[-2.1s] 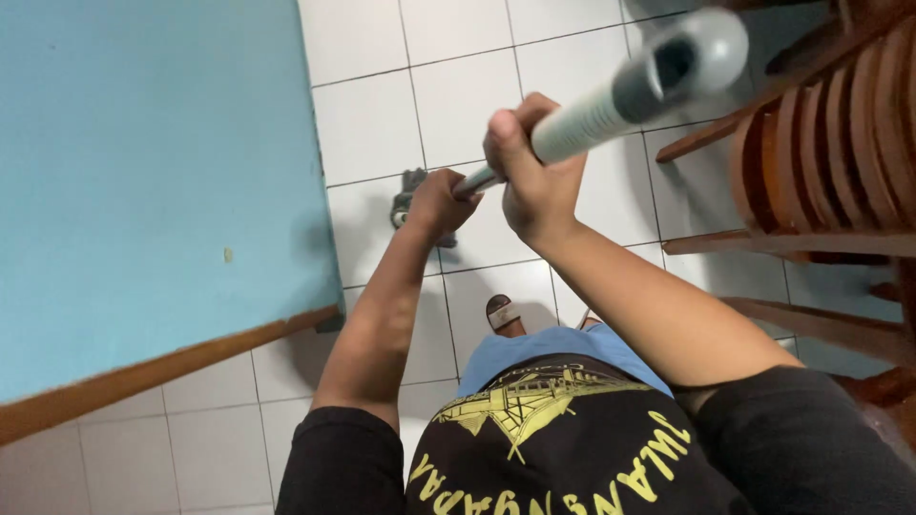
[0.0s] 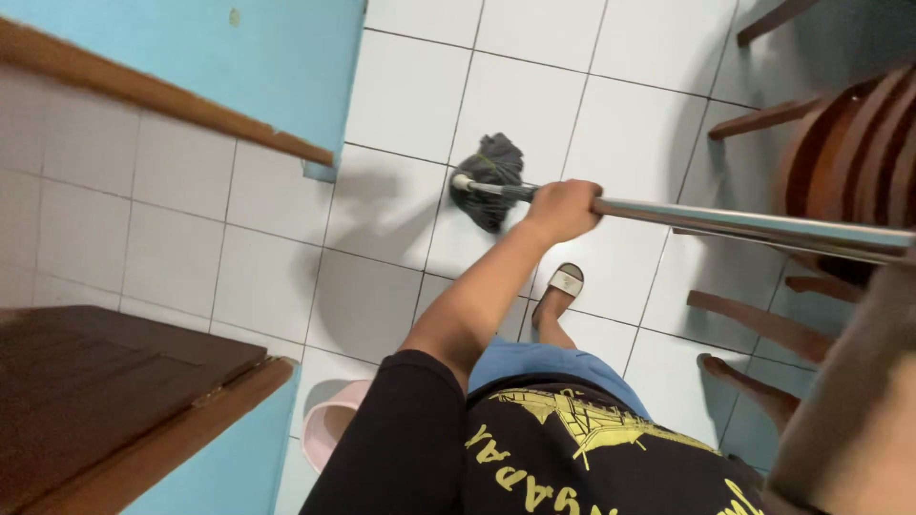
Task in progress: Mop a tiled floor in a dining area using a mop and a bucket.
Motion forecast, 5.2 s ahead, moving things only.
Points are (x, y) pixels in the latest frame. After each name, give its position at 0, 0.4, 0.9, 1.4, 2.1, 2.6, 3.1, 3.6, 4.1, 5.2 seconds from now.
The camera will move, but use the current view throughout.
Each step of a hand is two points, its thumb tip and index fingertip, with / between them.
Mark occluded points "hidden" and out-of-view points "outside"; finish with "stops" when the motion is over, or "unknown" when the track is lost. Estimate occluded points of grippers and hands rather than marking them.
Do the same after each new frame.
grey string mop with metal handle: (630, 210) (483, 220) (518, 239) (911, 304) (811, 233) (805, 154) (787, 169) outside (642, 187) (703, 196)
left hand: (594, 210)/(592, 206) (448, 211)/(445, 207) (481, 217)/(483, 207) (784, 272)/(799, 268) (760, 217)/(743, 221) (689, 204)/(706, 182) (749, 168)/(730, 161) (851, 227)/(821, 219) (576, 179)/(568, 181) (668, 211)/(684, 213)
right hand: (896, 243)/(861, 273) (594, 240)/(608, 255) (648, 327)/(666, 338) outside (845, 291)/(877, 274) (718, 164)/(742, 168) (693, 207)/(726, 220) outside outside outside

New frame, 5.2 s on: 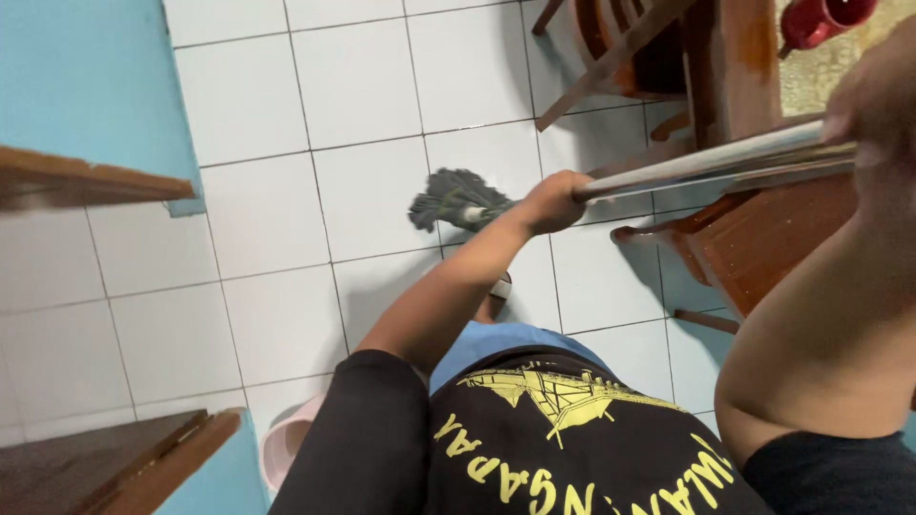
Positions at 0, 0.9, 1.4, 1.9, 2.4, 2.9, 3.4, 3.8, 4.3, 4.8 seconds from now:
grey string mop with metal handle: (608, 185) (444, 210) (184, 279) (211, 247) (2, 14) (143, 43) (276, 104) (31, 206) (163, 194) (303, 173)
left hand: (588, 199)/(604, 198) (437, 208)/(432, 204) (247, 231)/(230, 243) (277, 218)/(272, 224) (298, 220)/(267, 219) (305, 68)/(223, 29) (332, 48)/(329, 68) (295, 238)/(239, 235) (306, 229)/(248, 233) (347, 104)/(346, 108)
right hand: (820, 67)/(782, 102) (646, 129)/(622, 182) (203, 333)/(228, 299) (259, 364)/(291, 340) (57, 42)/(81, 35) (289, 44)/(287, 34) unknown

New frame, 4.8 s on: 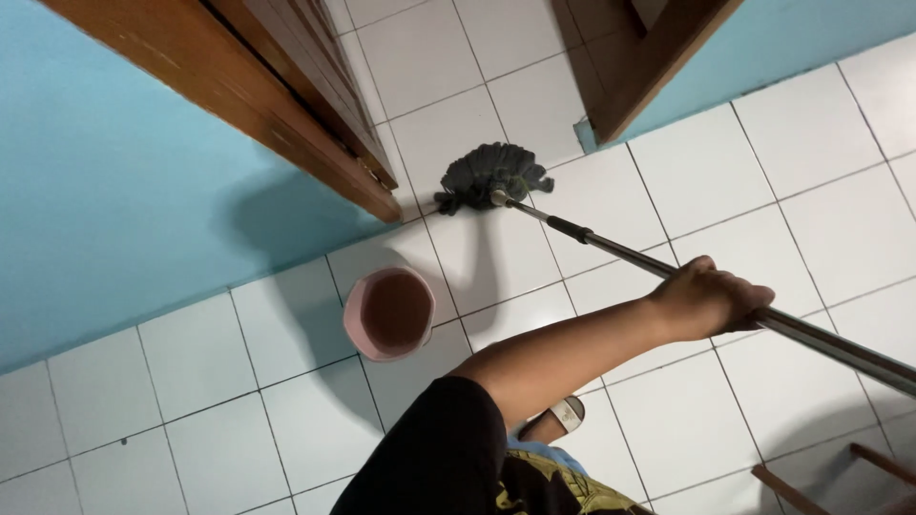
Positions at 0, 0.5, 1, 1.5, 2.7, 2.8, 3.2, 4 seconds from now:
grey string mop with metal handle: (658, 269) (452, 126) (437, 149) (551, 245) (432, 92) (470, 123) (538, 244) (562, 43)
left hand: (760, 309)/(750, 306) (506, 233)/(483, 182) (482, 250)/(454, 201) (629, 276)/(614, 267) (449, 234)/(426, 191) (480, 221)/(457, 168) (600, 275)/(578, 277) (543, 261)/(529, 204)

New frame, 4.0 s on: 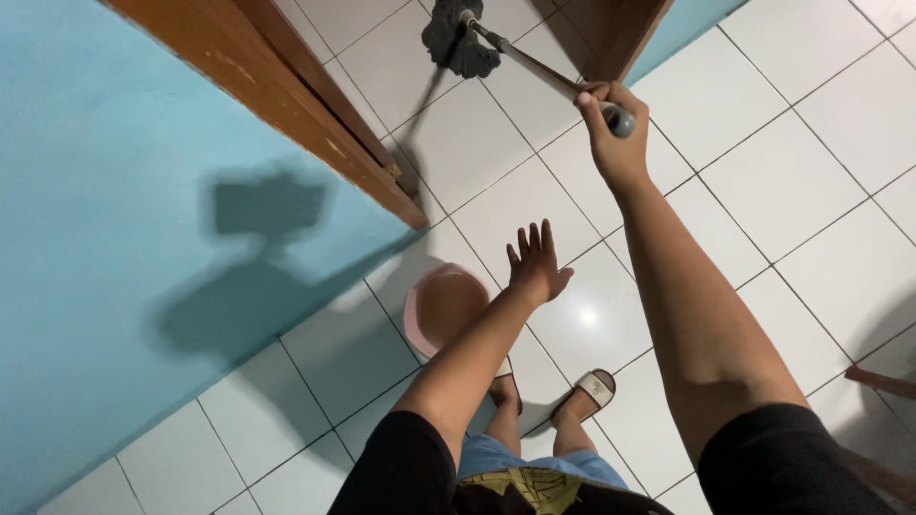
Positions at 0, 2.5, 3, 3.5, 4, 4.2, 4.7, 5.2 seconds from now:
grey string mop with metal handle: (538, 69) (225, 261) (243, 249) (348, 242) (367, 224) (382, 215) (456, 205) (447, 203)
right hand: (583, 102)/(587, 118) (199, 249)/(180, 216) (298, 295)/(285, 280) (375, 293)/(366, 283) (324, 137)/(345, 148) (322, 130)/(356, 165) (430, 210)/(430, 215) (418, 136)/(440, 172)

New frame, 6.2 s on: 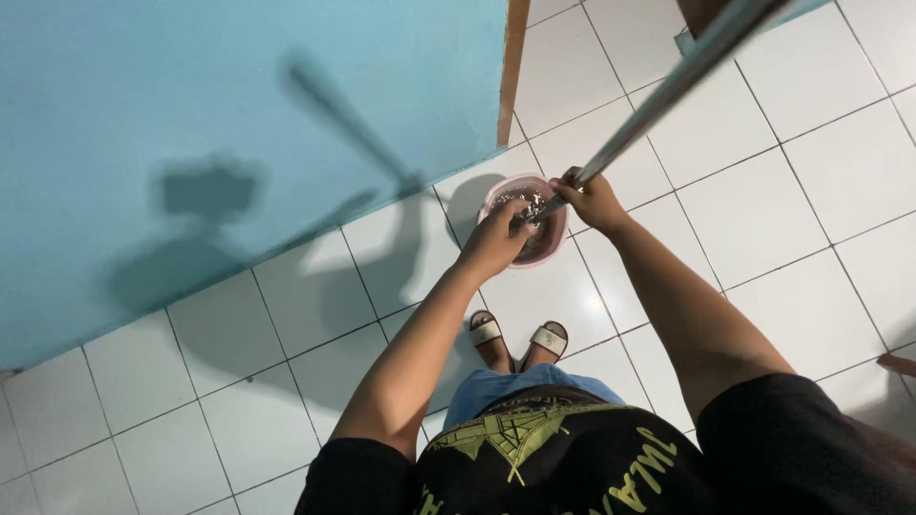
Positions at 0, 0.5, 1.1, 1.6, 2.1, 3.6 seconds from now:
grey string mop with metal handle: (590, 172) (587, 101) (568, 138) (477, 189) (437, 178) (434, 215)
left hand: (532, 226)/(526, 204) (523, 203)/(521, 186) (534, 212)/(518, 175) (530, 186)/(521, 191) (501, 151)/(498, 185) (539, 177)/(530, 192)
right hand: (550, 182)/(555, 187) outside/(604, 51) (534, 128)/(560, 155) (578, 200)/(581, 196) (541, 264)/(551, 248) (488, 238)/(488, 225)

